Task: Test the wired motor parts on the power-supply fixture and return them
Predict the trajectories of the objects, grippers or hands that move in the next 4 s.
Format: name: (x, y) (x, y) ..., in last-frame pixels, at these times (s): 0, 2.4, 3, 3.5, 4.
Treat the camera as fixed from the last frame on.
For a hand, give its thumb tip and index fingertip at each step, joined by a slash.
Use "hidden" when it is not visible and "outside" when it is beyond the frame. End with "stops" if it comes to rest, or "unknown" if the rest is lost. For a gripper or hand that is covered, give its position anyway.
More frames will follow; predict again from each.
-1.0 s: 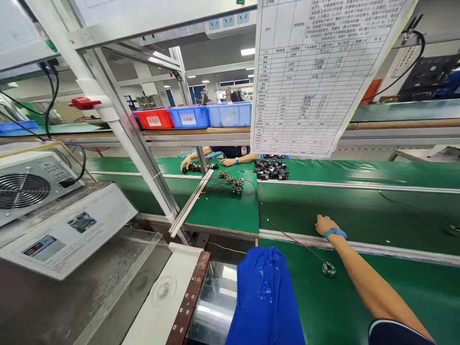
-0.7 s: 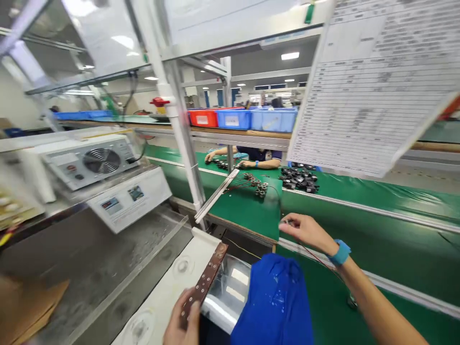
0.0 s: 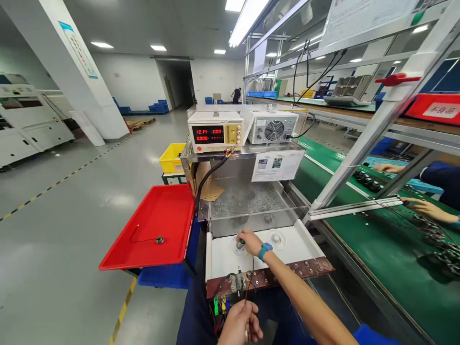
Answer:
left hand: (251, 296)/(255, 310) (256, 257)/(255, 262) (252, 261)/(251, 268) stops

